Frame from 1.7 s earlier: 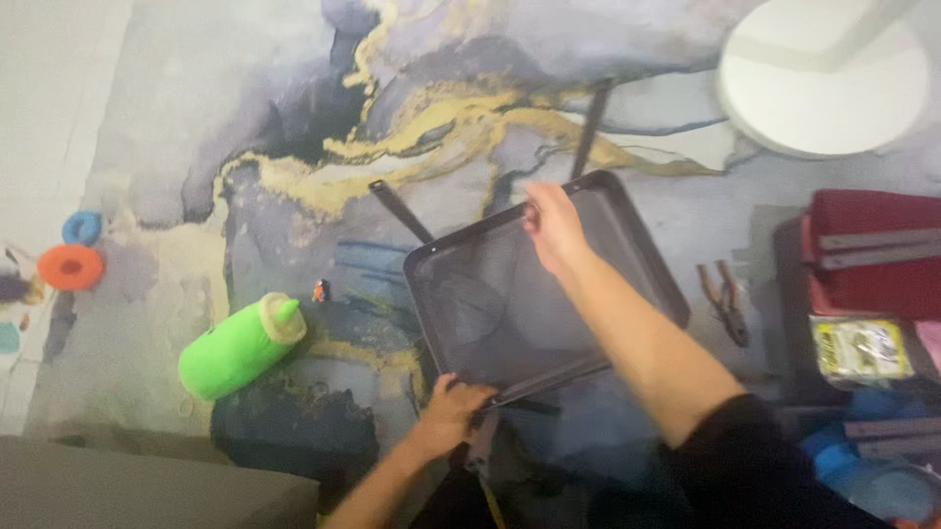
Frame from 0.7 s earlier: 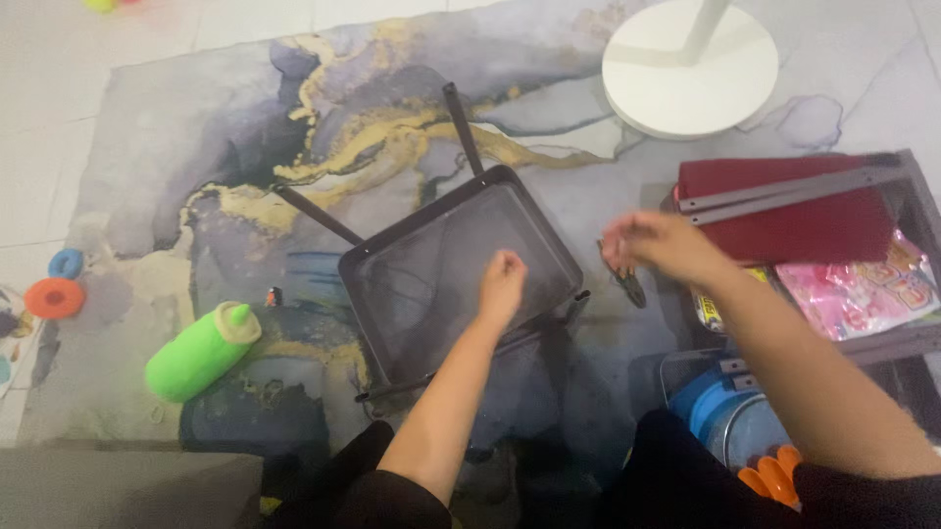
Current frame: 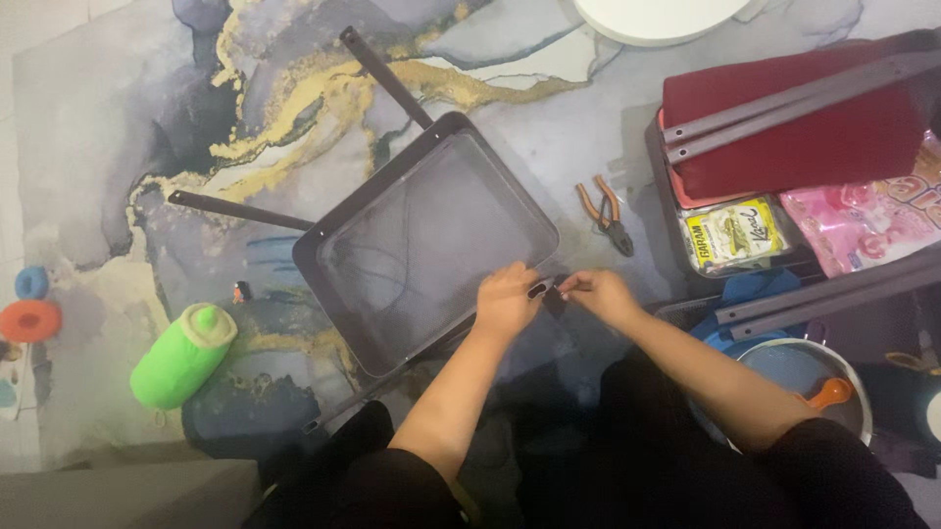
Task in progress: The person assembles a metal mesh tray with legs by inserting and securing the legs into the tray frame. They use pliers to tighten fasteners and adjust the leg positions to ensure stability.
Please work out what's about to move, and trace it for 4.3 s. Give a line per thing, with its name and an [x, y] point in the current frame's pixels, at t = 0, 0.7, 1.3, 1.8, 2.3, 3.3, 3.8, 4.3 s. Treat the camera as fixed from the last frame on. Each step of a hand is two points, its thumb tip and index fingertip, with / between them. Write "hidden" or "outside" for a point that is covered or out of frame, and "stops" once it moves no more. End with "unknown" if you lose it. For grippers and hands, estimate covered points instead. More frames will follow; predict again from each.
dark metal mesh tray with legs: [425, 244] [427, 240] [427, 244] [413, 245] [410, 255] [432, 261] [427, 270] [427, 270]
left hand: [540, 290]/[538, 282] [544, 289]/[545, 281] [532, 293]/[529, 269] [540, 293]/[547, 281] [541, 295]/[551, 284] [534, 284]/[546, 288] [523, 266]/[530, 248] [523, 277]/[519, 258]
right hand: [568, 299]/[564, 294] [563, 296]/[562, 290] [567, 298]/[558, 281] [580, 286]/[572, 274] [576, 287]/[573, 278] [568, 311]/[561, 295] [553, 270]/[539, 253] [525, 265]/[523, 256]

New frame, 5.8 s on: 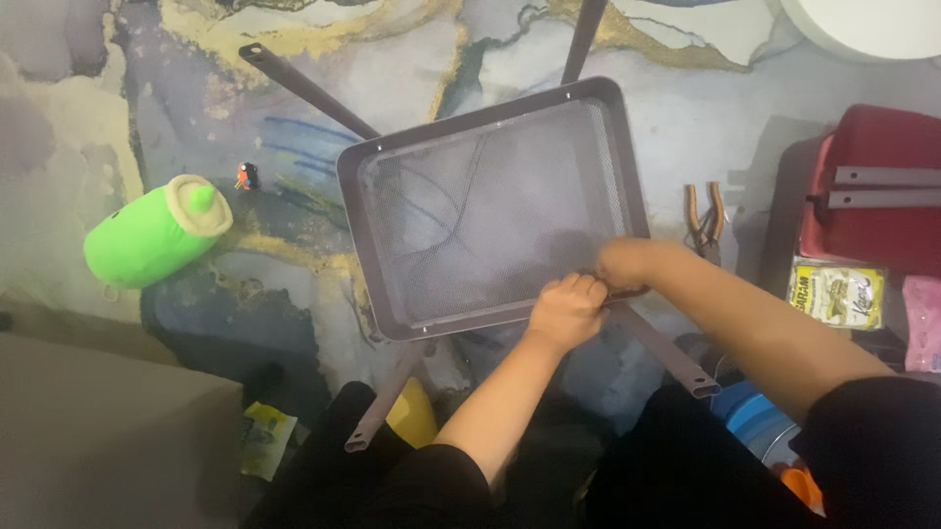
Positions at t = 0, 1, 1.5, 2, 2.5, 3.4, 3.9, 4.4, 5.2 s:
right hand: [613, 288]/[631, 287] [603, 289]/[606, 285] [603, 288]/[605, 285] [606, 289]/[608, 286] [609, 293]/[610, 287] [608, 292]/[618, 285] [612, 287]/[617, 284] [607, 285]/[615, 278] [632, 202]/[631, 192]

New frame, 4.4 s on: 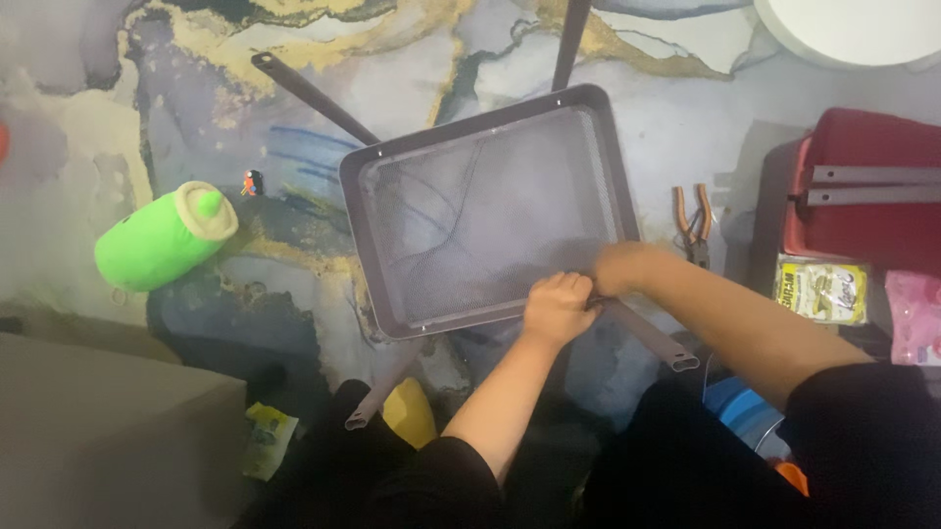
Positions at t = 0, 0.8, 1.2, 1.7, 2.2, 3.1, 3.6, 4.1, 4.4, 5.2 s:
dark metal mesh tray with legs: [488, 212] [490, 222] [485, 222] [485, 228] [492, 232] [492, 232] [521, 208] stops
orange-handled pliers: [694, 228] [685, 219] [682, 215] [700, 204] [638, 175] [496, 307] [450, 349] stops
left hand: [599, 307]/[583, 295] [593, 308]/[583, 293] [589, 303]/[590, 284] [578, 304]/[580, 282] [627, 199]/[624, 189] [402, 359]/[383, 337] [442, 337]/[437, 330] [447, 339]/[434, 329] [448, 341]/[433, 327] [441, 332]/[431, 326]
right hand: [602, 290]/[610, 284] [625, 207]/[625, 198] [664, 238]/[671, 213] [696, 203]/[691, 197] [629, 193]/[618, 161] [465, 303]/[470, 290] [463, 318]/[464, 314] [453, 321]/[456, 319] stops

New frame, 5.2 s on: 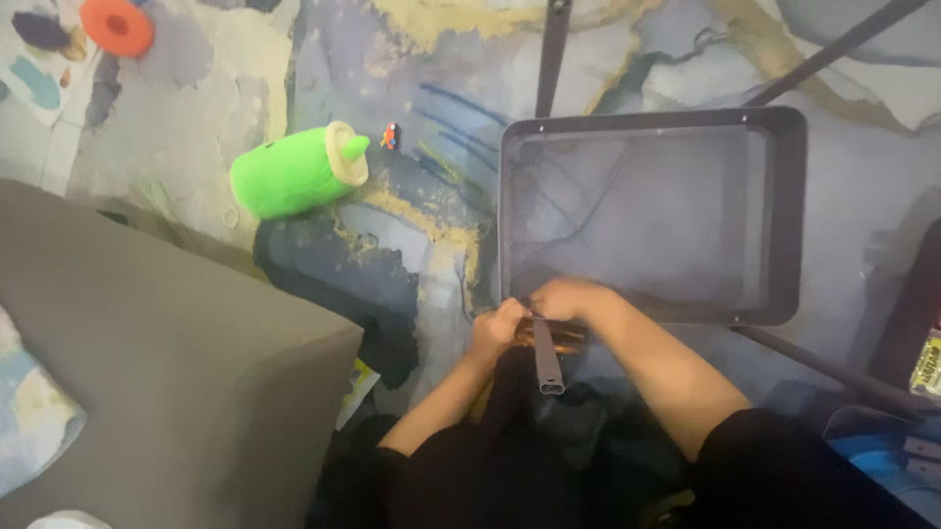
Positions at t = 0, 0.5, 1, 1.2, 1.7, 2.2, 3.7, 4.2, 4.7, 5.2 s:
dark metal mesh tray with legs: [650, 216] [664, 213] [634, 213] [653, 212] [677, 200] [808, 302] outside outside outside outside
orange-handled pliers: [547, 335] [509, 354] [504, 323] [513, 320] [495, 242] outside hidden outside outside hidden
left hand: [529, 320]/[522, 312] [518, 332]/[512, 303] [515, 348]/[530, 313] [515, 342]/[535, 314] [516, 246]/[539, 250] outside/[530, 514] unknown
right hand: [532, 309]/[538, 312] [607, 284]/[618, 270] [768, 274]/[793, 252] [759, 262]/[777, 239] [827, 244]/[816, 256] outside unknown

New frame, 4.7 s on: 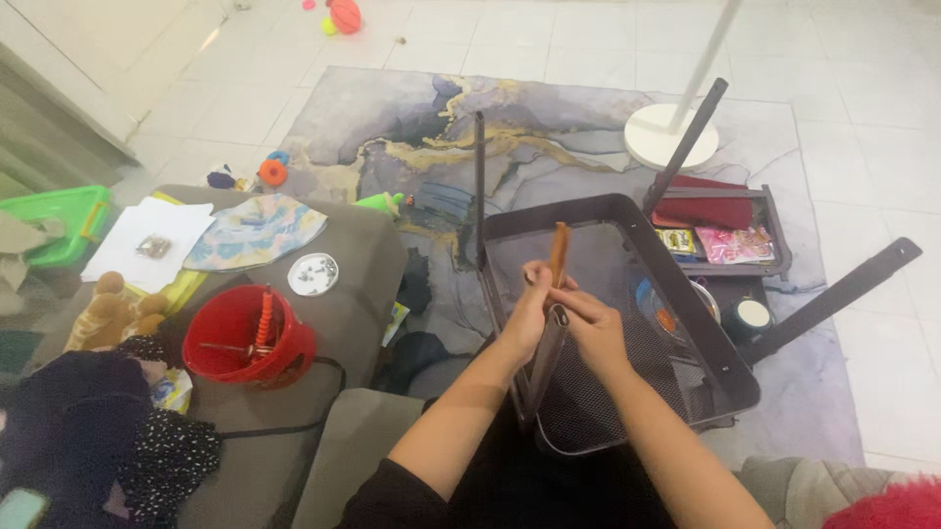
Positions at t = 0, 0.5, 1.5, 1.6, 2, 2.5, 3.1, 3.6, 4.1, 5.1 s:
dark metal mesh tray with legs: [617, 320] [614, 313] [610, 308] [612, 306] [604, 304] [611, 294] [629, 293] [609, 280] [579, 259] [628, 289]
orange-handled pliers: [557, 264] [598, 287] [601, 293] [599, 291] [555, 330] [524, 331] [545, 287] [531, 278] [516, 273] [592, 278]
small hex key: hidden [548, 298] [498, 421] [498, 423] [517, 443] [508, 428] [502, 373] [493, 369] [488, 337] hidden
left hand: [545, 276]/[554, 274] [558, 296]/[566, 297] [517, 420]/[519, 413] [519, 422]/[518, 417] [517, 415]/[517, 420] [512, 393]/[510, 399] [513, 343]/[510, 349] [507, 342]/[502, 348] [498, 340]/[497, 337] [523, 375]/[502, 340]
right hand: [561, 310]/[553, 292] [606, 279]/[600, 274] [619, 266]/[608, 281] [617, 264]/[607, 280] [542, 324]/[530, 337] [519, 371]/[511, 348] [526, 304]/[528, 300] [520, 301]/[520, 299] [512, 296]/[516, 300] [604, 262]/[602, 241]

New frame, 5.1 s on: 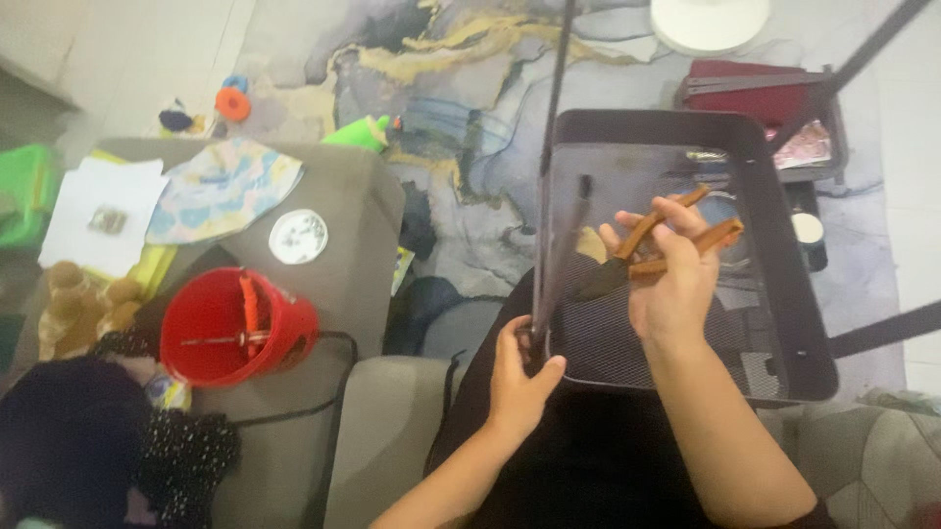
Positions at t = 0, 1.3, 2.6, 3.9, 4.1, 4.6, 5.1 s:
orange-handled pliers: [647, 253] [586, 282] [579, 288] [580, 300] stops
small hex key: hidden hidden [528, 336] [521, 346] [512, 347] [524, 313] [525, 338]
left hand: [561, 359]/[532, 319] [568, 358]/[536, 316] [525, 360]/[532, 309] [518, 381]/[524, 360] [528, 351]/[525, 332] [515, 295]/[525, 280] [516, 354]/[513, 347]
right hand: [662, 232]/[660, 206] [577, 326]/[575, 255] [556, 310]/[573, 284] [548, 312]/[560, 276] stops

